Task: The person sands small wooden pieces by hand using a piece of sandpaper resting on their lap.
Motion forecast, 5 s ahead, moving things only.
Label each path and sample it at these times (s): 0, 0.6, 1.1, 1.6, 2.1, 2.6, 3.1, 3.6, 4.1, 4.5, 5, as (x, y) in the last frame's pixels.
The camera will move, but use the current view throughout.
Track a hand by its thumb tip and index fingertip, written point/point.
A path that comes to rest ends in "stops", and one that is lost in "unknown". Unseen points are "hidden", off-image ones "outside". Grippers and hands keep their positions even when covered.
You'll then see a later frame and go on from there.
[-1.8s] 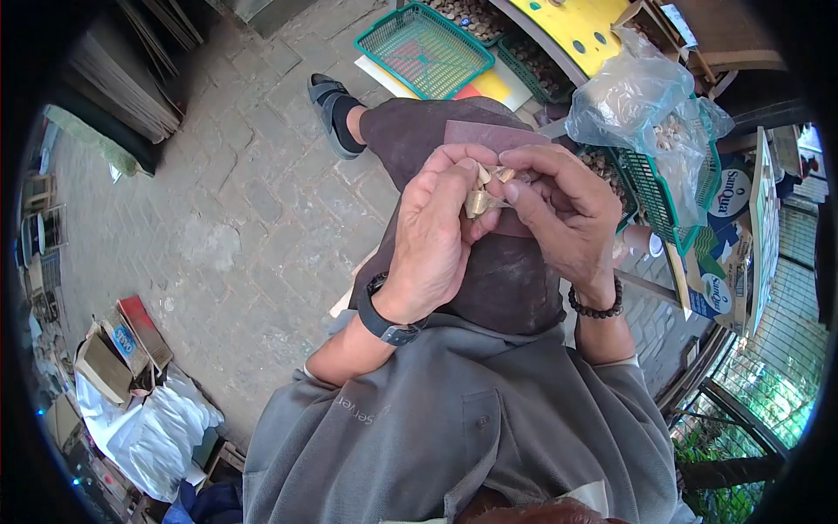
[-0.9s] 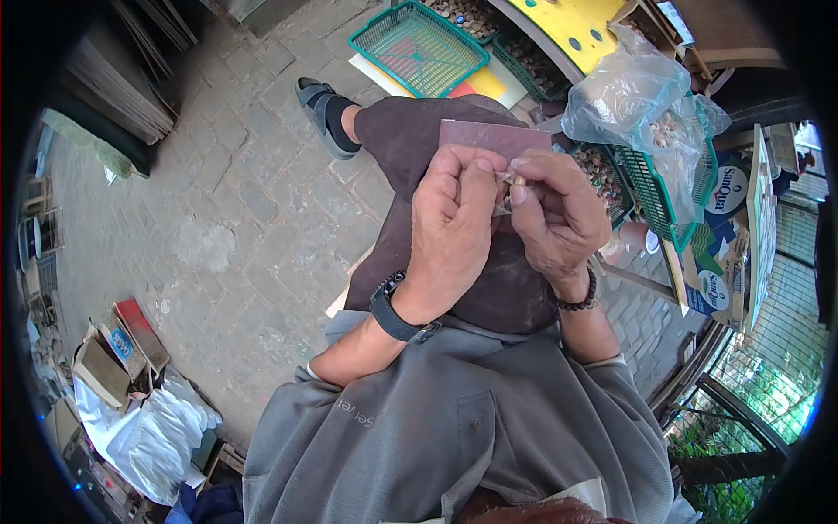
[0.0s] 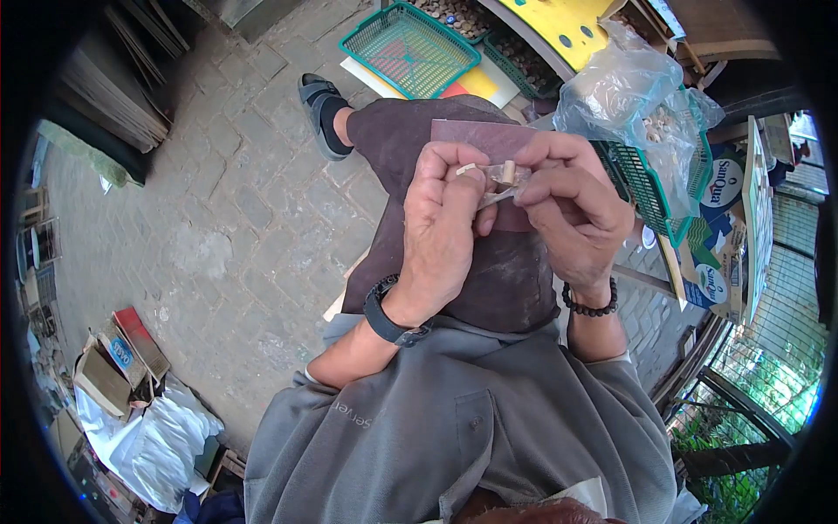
small clear plastic bag of wooden pieces: (492, 187) (486, 184) (486, 187) (476, 190) (454, 185) (459, 183) (482, 183) (474, 197) (471, 185) (479, 189) (478, 189)
small pale wooden piece: (508, 172) (506, 177) (512, 176) (540, 171) (514, 183) hidden hidden hidden hidden hidden (569, 170)
left hand: (477, 170)/(485, 160) (487, 176)/(498, 173) (486, 181)/(500, 180) (454, 170)/(473, 169) (440, 161)/(454, 161) (464, 163)/(466, 161) (492, 160)/(491, 157) (479, 171)/(481, 168) stops
right hand: (531, 192)/(520, 180) (514, 197)/(516, 174) (513, 179)/(512, 167) (553, 177)/(554, 163) (520, 191)/(525, 179) (512, 214)/(523, 211) (522, 189)/(550, 202) (524, 216)/(546, 224) (564, 171)/(575, 173) (569, 146)/(582, 167) (581, 166)/(572, 158)

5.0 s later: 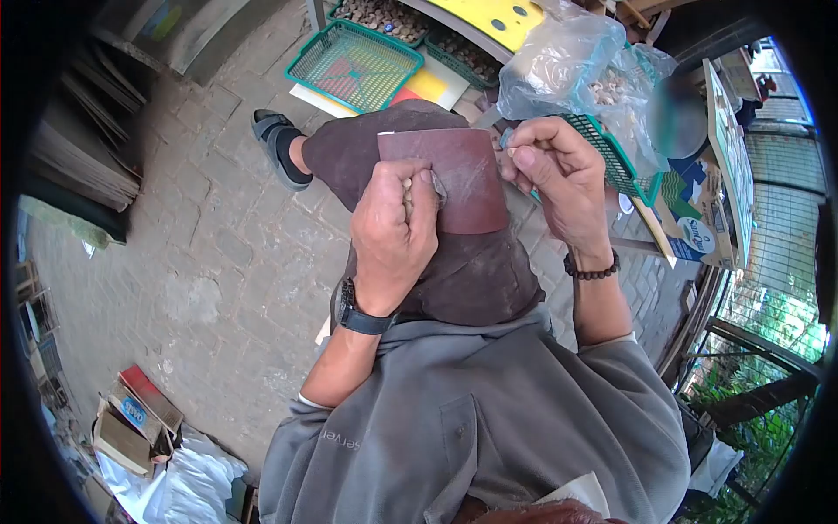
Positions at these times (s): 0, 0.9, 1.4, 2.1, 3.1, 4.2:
small pale wooden piece: (509, 152) hidden hidden hidden (475, 170) (473, 177)
right hand: (520, 145)/(511, 139) (462, 187)/(471, 173) (466, 161)/(493, 172) (465, 179)/(487, 191) (483, 182)/(484, 170) (485, 192)/(480, 179)

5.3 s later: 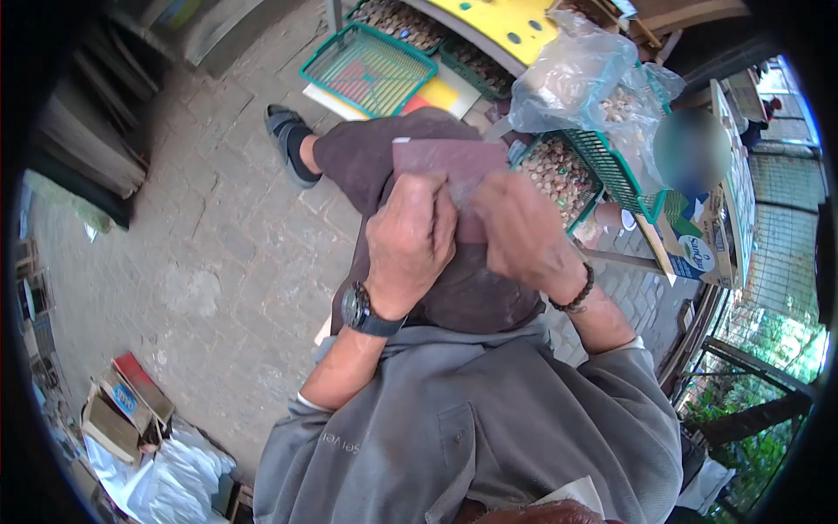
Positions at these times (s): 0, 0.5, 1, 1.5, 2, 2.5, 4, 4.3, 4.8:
left hand: (442, 194)/(441, 180) (451, 193)/(455, 177) (452, 194)/(456, 179) (456, 192)/(458, 175) (453, 208)/(449, 191) (469, 201)/(457, 207) (473, 198)/(460, 211) (475, 195)/(464, 206) (463, 211)/(449, 219)
right hand: (491, 215)/(479, 191) (497, 213)/(493, 182) (492, 196)/(498, 180) (478, 162)/(505, 171) (468, 199)/(492, 207) (495, 188)/(499, 185) (501, 172)/(501, 173) (494, 171)/(500, 172) (485, 203)/(498, 205)

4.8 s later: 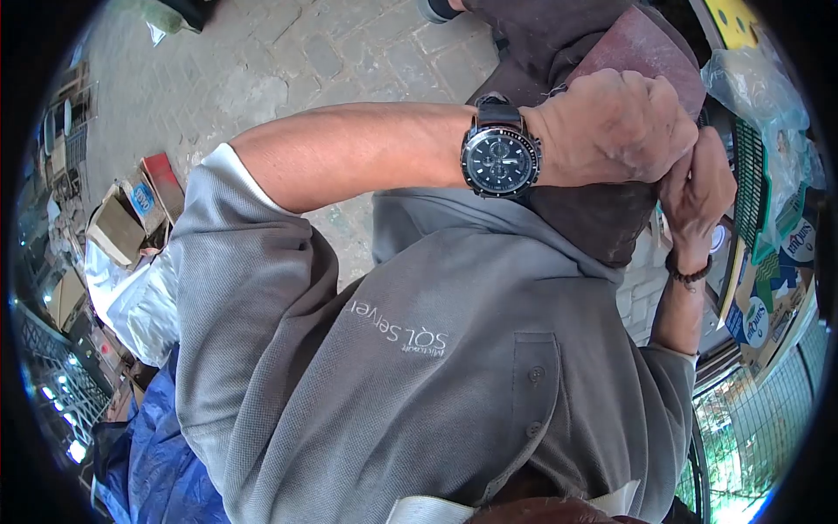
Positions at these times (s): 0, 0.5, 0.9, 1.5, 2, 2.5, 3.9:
left hand: (661, 118)/(649, 116) (675, 114)/(663, 116) (674, 118)/(663, 120) (661, 122)/(644, 122) (668, 123)/(651, 125) (662, 117)/(646, 119) (657, 105)/(667, 98)
right hand: (676, 128)/(685, 139) (701, 104)/(704, 118) (696, 109)/(704, 122) (676, 134)/(683, 136) (716, 96)/(721, 104) (695, 139)/(706, 127) (763, 152)/(748, 140)

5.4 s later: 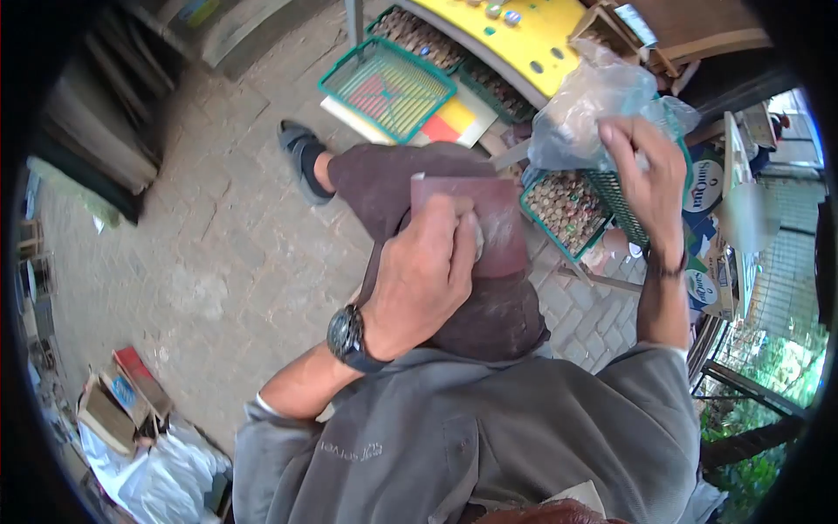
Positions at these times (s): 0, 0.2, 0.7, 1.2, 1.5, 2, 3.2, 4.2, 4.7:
left hand: (470, 223)/(468, 213) (468, 225)/(465, 207) (497, 244)/(485, 234) (508, 261)/(498, 256) (524, 278)/(526, 276) (543, 283)/(540, 282) (545, 306)/(553, 303) (549, 313)/(551, 308) (556, 318)/(551, 309)
right hand: (608, 134)/(609, 122) (516, 249)/(516, 225) (524, 250)/(517, 224) (514, 255)/(519, 229) (527, 261)/(534, 225) (545, 249)/(544, 210) (526, 257)/(544, 226) (507, 253)/(523, 225) (508, 247)/(523, 219)

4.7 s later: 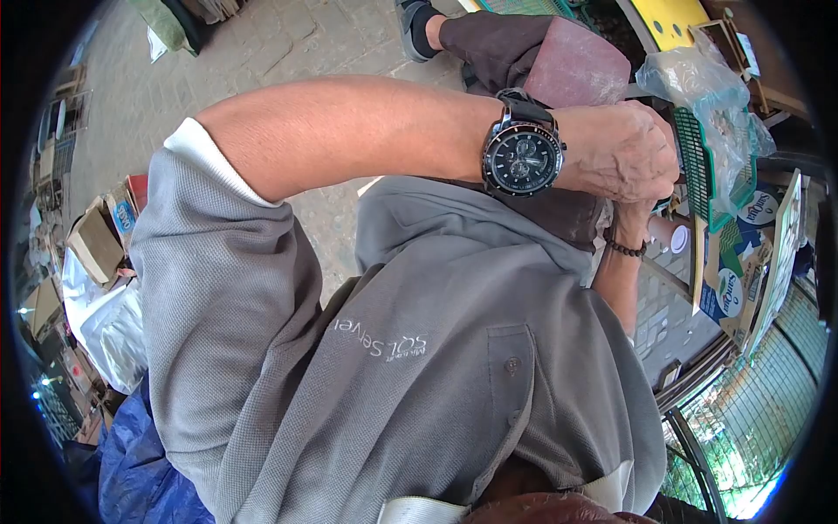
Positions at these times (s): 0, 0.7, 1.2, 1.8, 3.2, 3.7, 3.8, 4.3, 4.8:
small clear plastic bag of wooden pieces: hidden hidden hidden (617, 81) (576, 79) (573, 83) (580, 86) stops
small pale wooden piece: hidden hidden hidden (504, 178) (625, 75) hidden hidden hidden hidden
left hand: (648, 181)/(645, 171) (649, 178)/(653, 166) (646, 185)/(656, 177) (622, 79)/(622, 63) (599, 78)/(573, 75) (599, 84)/(573, 81) (603, 88)/(578, 84) (604, 78)/(576, 74) (601, 86)/(577, 82)
right hand: (605, 127)/(625, 111) (600, 128)/(619, 113) (600, 114)/(617, 102) (576, 181)/(584, 166) (618, 96)/(622, 81) (609, 98)/(620, 106) (611, 93)/(628, 108) (650, 89)/(657, 95) (628, 98)/(635, 104)

